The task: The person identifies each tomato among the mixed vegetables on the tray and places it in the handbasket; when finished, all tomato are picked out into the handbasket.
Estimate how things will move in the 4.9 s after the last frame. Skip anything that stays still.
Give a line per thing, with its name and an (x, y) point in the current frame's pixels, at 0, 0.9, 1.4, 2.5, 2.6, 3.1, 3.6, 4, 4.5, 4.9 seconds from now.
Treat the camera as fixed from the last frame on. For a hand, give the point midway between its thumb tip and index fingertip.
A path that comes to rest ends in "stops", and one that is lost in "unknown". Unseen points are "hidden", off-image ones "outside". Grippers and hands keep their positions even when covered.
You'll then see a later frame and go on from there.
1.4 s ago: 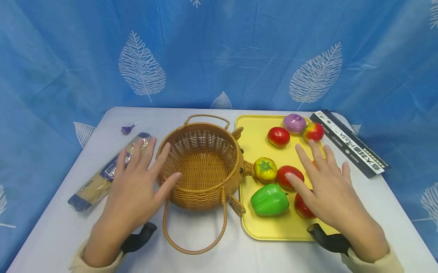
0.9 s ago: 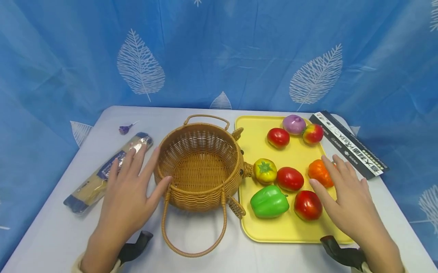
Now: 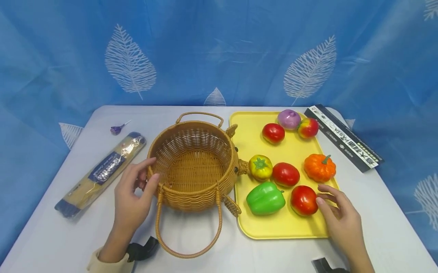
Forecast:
red tomato: (305, 200) (303, 201) (304, 201) (301, 189) (299, 189) (284, 179) (260, 172) (245, 167) (225, 164) (216, 164)
right hand: (321, 193) (304, 198) (305, 198) (304, 188) (301, 187) (286, 179) (262, 173) (246, 169) (225, 167) (214, 165)

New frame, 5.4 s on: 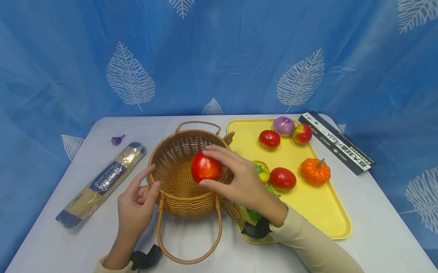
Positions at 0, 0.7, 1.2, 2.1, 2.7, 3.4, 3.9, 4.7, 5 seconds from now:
red tomato: (207, 168) (204, 175) (213, 190) stops
red tomato with yellow top: (283, 179) (283, 179) (283, 179) (283, 179) (283, 179) (284, 180) (286, 180) (289, 178) (291, 175)
right hand: (203, 170) (199, 174) (204, 173) (287, 167) (293, 176) (290, 178) (288, 179) (292, 176) (296, 174)

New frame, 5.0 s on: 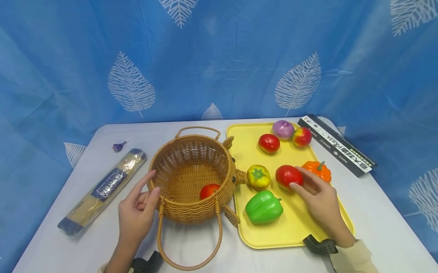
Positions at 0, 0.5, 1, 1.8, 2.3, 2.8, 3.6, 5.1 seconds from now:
red tomato with yellow top: (289, 177) (289, 176) (289, 174) (273, 173) (261, 173) (244, 171) (218, 169) (187, 170)
right hand: (296, 177) (296, 175) (295, 174) (281, 173) (268, 173) (251, 171) (224, 170) (186, 182)

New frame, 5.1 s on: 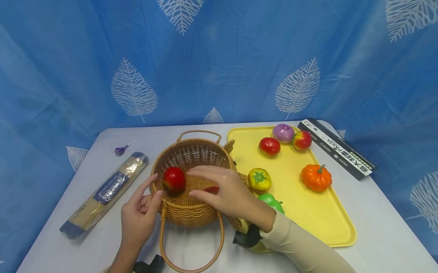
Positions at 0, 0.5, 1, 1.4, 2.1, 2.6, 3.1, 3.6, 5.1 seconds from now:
red tomato with yellow top: (259, 180) (259, 180) (259, 180) (259, 180) (260, 180) (260, 180) (259, 180) (260, 180) (256, 168)
right hand: (188, 185) (220, 166) (258, 157) (266, 170) (263, 178) (262, 178) (262, 179) (262, 179) (264, 165)

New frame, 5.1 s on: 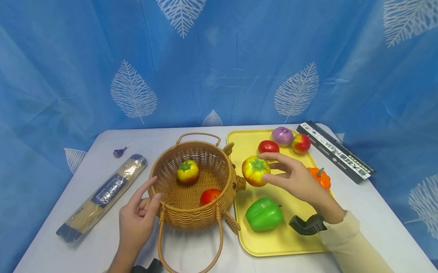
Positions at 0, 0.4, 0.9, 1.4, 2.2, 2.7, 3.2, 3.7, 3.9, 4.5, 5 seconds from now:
red tomato with yellow top: (256, 171) (252, 171) (240, 169) (226, 170) (204, 174) (191, 183) (188, 190) (180, 195) stops
right hand: (263, 168) (258, 168) (246, 165) (230, 167) (205, 174) (190, 182) (185, 189) (184, 191) (185, 191) (216, 170) (253, 141)

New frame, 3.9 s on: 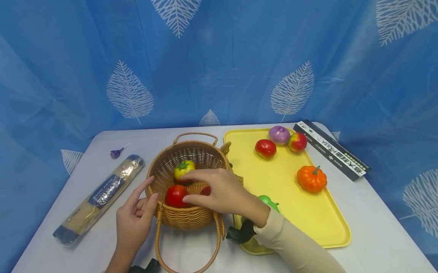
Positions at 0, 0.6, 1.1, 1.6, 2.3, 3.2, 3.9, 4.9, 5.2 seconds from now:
red tomato with yellow top: (266, 149) (266, 149) (266, 149) (266, 149) (265, 149) (266, 145) (267, 143) (262, 132) (252, 134)
right hand: (182, 191) (212, 169) (249, 140) (266, 131) (270, 140) (270, 144) (270, 141) (266, 130) (256, 133)

